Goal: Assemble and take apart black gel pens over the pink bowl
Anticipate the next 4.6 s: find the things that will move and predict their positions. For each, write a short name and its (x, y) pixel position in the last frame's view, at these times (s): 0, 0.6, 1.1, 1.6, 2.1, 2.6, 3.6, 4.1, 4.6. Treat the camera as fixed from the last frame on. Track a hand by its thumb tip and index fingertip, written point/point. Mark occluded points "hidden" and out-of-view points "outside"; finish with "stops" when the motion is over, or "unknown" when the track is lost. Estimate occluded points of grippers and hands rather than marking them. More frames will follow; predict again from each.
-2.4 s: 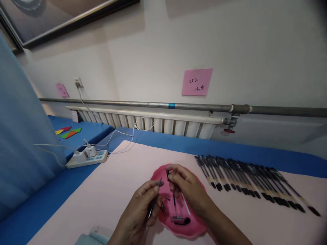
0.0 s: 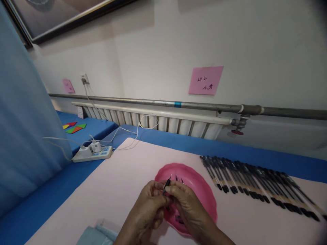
black gel pen body: (163, 194) (153, 193) (160, 199) (164, 203) (163, 203) (163, 202) (155, 195) (160, 198) (156, 193)
black rubber grip sleeve: (168, 183) (157, 175) (165, 183) (170, 187) (170, 186) (169, 186) (159, 180) (166, 183) (160, 179)
silver pen tip cone: hidden hidden (177, 179) (173, 180) (172, 181) (171, 182) (161, 174) (168, 178) (162, 174)
left hand: (171, 197)/(162, 188) (159, 175)/(161, 173) (167, 180)/(168, 184) (171, 184)/(172, 188) (171, 185)/(170, 192) (173, 184)/(172, 193) (163, 177)/(162, 187) (167, 179)/(167, 187) (164, 176)/(163, 186)
right hand: (165, 188)/(166, 192) (178, 189)/(179, 196) (177, 179)/(173, 180) (175, 177)/(173, 176) (172, 181)/(172, 182) (170, 182)/(171, 184) (177, 173)/(166, 174) (178, 170)/(166, 177) (177, 172)/(167, 173)

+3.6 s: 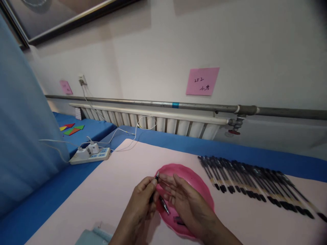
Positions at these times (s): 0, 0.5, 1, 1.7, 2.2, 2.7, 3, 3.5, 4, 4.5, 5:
black gel pen body: (152, 196) (158, 199) (154, 193) (159, 201) (162, 194) (149, 188) (143, 186) (151, 195) (162, 195) (164, 197) (165, 197)
black rubber grip sleeve: (156, 180) (163, 184) (158, 179) (165, 186) (166, 187) (149, 174) (143, 171) (156, 180) (167, 189) (168, 193) (168, 193)
silver pen tip cone: (158, 175) (165, 178) (159, 175) (166, 181) (168, 181) (148, 168) (142, 165) (158, 173) (170, 185) (172, 189) hidden
clear and black pen cap: (179, 220) (179, 220) (179, 220) (179, 220) (179, 220) (179, 220) (179, 220) (181, 217) (183, 179) (184, 182) (175, 186)
left hand: (161, 178)/(159, 188) (164, 180)/(164, 188) (161, 177)/(160, 187) (165, 183)/(165, 190) (168, 187)/(170, 194) (152, 176)/(154, 177) (146, 171)/(147, 171) (157, 179)/(159, 185) (168, 188)/(169, 194) (169, 192)/(171, 197) (172, 194)/(170, 190)
right hand: (174, 173)/(163, 175) (175, 171)/(163, 177) (173, 172)/(164, 173) (168, 178)/(165, 181) (169, 180)/(166, 180) (173, 175)/(169, 174) (177, 185)/(176, 189) (185, 216)/(186, 221) (182, 179)/(178, 177) (183, 183)/(179, 181) (176, 186)/(175, 185)

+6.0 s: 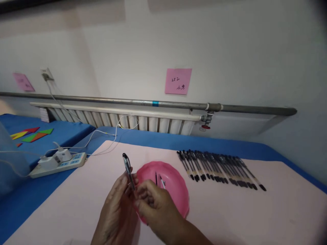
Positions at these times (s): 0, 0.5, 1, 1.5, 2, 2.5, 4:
black gel pen body: (131, 180) (179, 165) (180, 163) (181, 165) (181, 165) (181, 165) hidden
clear and black pen cap: (126, 162) (173, 156) (176, 155) (176, 156) (176, 156) (176, 156) hidden
clear and black pen cap: (144, 205) (144, 205) (144, 205) (146, 198) (148, 192) (150, 186) (154, 192)
black ink refill: (156, 180) (156, 180) (156, 180) (151, 189) (153, 187) (153, 183) (176, 160)
left hand: (130, 176)/(131, 172) (133, 177)/(135, 174) (133, 179)/(137, 178) (144, 193)/(145, 195) (146, 200)/(151, 202) (144, 189)/(140, 196) (158, 192)/(156, 185)
right hand: (142, 198)/(138, 195) (185, 169)/(180, 171) (177, 170)/(175, 174) (158, 191)/(157, 191) (163, 192)/(161, 194) (161, 188)/(159, 191) (164, 166)/(167, 166)

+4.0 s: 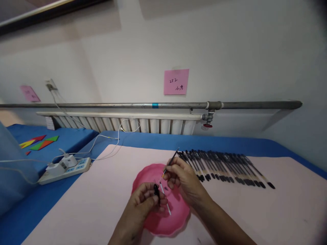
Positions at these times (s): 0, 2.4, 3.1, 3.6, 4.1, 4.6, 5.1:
clear and black pen cap: (157, 194) (157, 210) stops
black ink refill: (170, 162) hidden (173, 161) (168, 162) (159, 170) (156, 171) (155, 172)
clear pen barrel: hidden (138, 180) (146, 196) (143, 192) (132, 181) (135, 180) (135, 181)
left hand: (160, 194)/(159, 187) (146, 185)/(141, 179) (148, 185)/(149, 178) (143, 182)/(144, 180) (130, 179)/(129, 177) (130, 181)/(128, 178) (131, 182)/(129, 179)
right hand: (166, 168)/(168, 167) (161, 186)/(161, 186) (165, 167)/(166, 168) (166, 164)/(168, 167) (161, 170)/(162, 171) (163, 168)/(165, 168) (161, 168)/(164, 169)

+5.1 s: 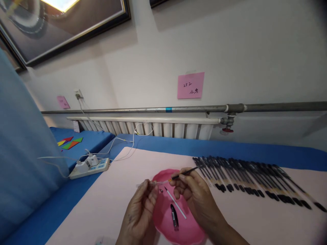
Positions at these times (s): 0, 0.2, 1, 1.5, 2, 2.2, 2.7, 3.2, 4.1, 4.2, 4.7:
black ink refill: (184, 174) (184, 173) (184, 174) (183, 174) (159, 178) (149, 182) (148, 189) (153, 194) (165, 195) (167, 197) hidden
clear pen barrel: (152, 184) (153, 184) (153, 185) (159, 187) (151, 204) (145, 203) (145, 204) (149, 207) (157, 214) (157, 216) (160, 206)
silver pen tip cone: (185, 200) (185, 200) (185, 200) (185, 200) (185, 200) (185, 200) hidden hidden (169, 188) (169, 190) (168, 198)
left hand: (147, 185)/(146, 181) (148, 185)/(147, 181) (148, 185)/(148, 182) (153, 184)/(157, 183) (158, 186)/(161, 184) (149, 180)/(154, 179) (151, 181)/(153, 178) (156, 185)/(158, 184) (166, 194)/(166, 203) (166, 195)/(165, 205) (167, 199)/(167, 208)
right hand: (179, 173)/(182, 174) (179, 174)/(182, 174) (180, 175)/(182, 175) (176, 173)/(177, 178) (175, 183)/(174, 183) (182, 184)/(181, 189) (186, 195)/(185, 201) (185, 194)/(182, 198) (174, 188)/(169, 187) (174, 190)/(168, 190) (174, 197)/(169, 195)

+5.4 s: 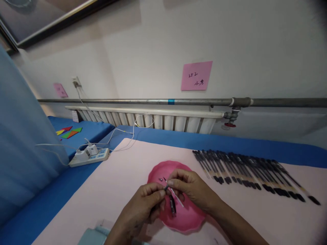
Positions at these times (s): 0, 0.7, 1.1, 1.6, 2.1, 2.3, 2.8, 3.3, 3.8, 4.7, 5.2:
clear and black pen cap: (173, 206) (173, 206) (173, 206) (173, 206) (173, 206) (173, 206) (173, 206) (173, 206) (173, 206) (171, 206) (171, 182)
clear pen barrel: (163, 193) (156, 205) (157, 204) (158, 203) (158, 202) (160, 200) (156, 203) (146, 193) (148, 191) stops
silver pen tip cone: (168, 186) (166, 183) (168, 181) (168, 180) (169, 179) (167, 182) (165, 182) (153, 171) (154, 171) (147, 165) (150, 165)
right hand: (168, 180)/(171, 185) (165, 179)/(168, 184) (166, 184)/(162, 180) (165, 182)/(167, 183) (167, 183)/(163, 179) (165, 179)/(163, 179) (166, 178)/(166, 184) (170, 172)/(167, 173) (177, 184)/(175, 189) (177, 203)/(173, 207) (171, 183)/(172, 189)

